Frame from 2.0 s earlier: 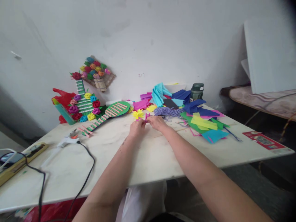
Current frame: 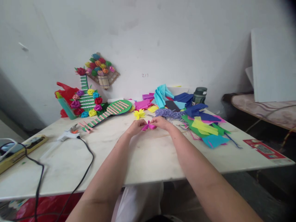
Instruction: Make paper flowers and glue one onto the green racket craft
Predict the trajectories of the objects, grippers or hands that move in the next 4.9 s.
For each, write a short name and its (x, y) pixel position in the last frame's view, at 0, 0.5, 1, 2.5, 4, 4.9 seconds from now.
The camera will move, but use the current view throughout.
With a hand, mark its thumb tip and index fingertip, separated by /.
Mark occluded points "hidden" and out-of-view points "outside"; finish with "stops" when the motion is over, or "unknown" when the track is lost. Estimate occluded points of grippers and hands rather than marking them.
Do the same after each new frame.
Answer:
magenta paper flower: (148, 126) (147, 124) (144, 120) (143, 124) (144, 123) (146, 123)
right hand: (150, 125)/(150, 126) (149, 122)/(152, 123) (154, 114)/(151, 118) (147, 126)/(145, 126) (148, 118)/(148, 118) (149, 120)/(150, 121)

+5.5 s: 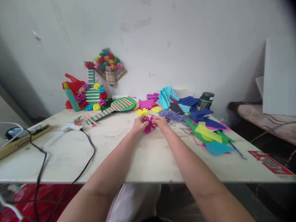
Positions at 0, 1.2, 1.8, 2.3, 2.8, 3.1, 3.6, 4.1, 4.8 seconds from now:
magenta paper flower: (149, 125) (149, 125) (149, 125) (149, 125) (149, 125) (147, 125) (146, 126) (146, 126) (143, 126)
right hand: (152, 120)/(153, 121) (152, 121)/(153, 122) (150, 121)/(152, 123) (150, 123)/(151, 124) (149, 122)/(150, 125) (148, 123)/(148, 124) (147, 124)/(146, 124) stops

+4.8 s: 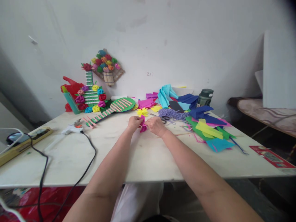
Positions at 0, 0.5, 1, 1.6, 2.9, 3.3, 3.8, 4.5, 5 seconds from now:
magenta paper flower: (143, 125) (144, 123) (147, 121) (148, 122) (148, 119) (148, 121) (148, 121) (147, 124) (151, 117)
left hand: (145, 119)/(143, 122) (144, 118)/(145, 120) (144, 117)/(147, 115) (149, 122)/(149, 119) (150, 124)/(152, 119) (151, 125)/(151, 120) (150, 126)/(150, 122) (149, 126)/(148, 125) (150, 120)/(145, 112)
right hand: (147, 124)/(145, 125) (147, 122)/(145, 121) (149, 119)/(148, 119) (152, 118)/(153, 121) (154, 116)/(153, 112) (152, 121)/(152, 121) (151, 121)/(151, 121) (150, 123)/(151, 124) (152, 117)/(153, 120)

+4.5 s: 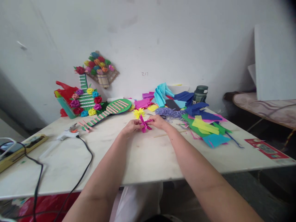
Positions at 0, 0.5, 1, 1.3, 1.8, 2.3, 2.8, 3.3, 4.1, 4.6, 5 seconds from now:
magenta paper flower: (144, 124) (147, 117) (145, 119) stops
left hand: (145, 126)/(144, 125) (146, 121)/(141, 113) (147, 126)/(145, 116) (145, 121)/(144, 117) (149, 120)/(147, 118) (149, 121)/(148, 119) (148, 120)/(147, 120) stops
right hand: (147, 123)/(147, 124) (148, 117)/(149, 120) (147, 120)/(148, 120) stops

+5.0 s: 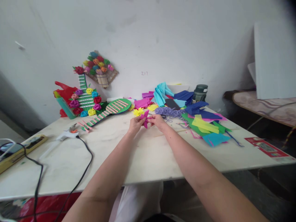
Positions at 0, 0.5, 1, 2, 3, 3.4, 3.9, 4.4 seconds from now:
left hand: (148, 117)/(147, 118) (147, 117)/(147, 119) (147, 117)/(146, 119) (146, 116)/(146, 119) (138, 112)/(144, 117) (144, 116)/(144, 117) (141, 119)/(143, 114) (143, 118)/(143, 114)
right hand: (147, 120)/(148, 120) (147, 119)/(148, 120) (146, 119)/(148, 120) (146, 119)/(148, 120) (147, 118)/(146, 118) (149, 117)/(147, 116) (150, 114)/(151, 118) (148, 119)/(147, 121)

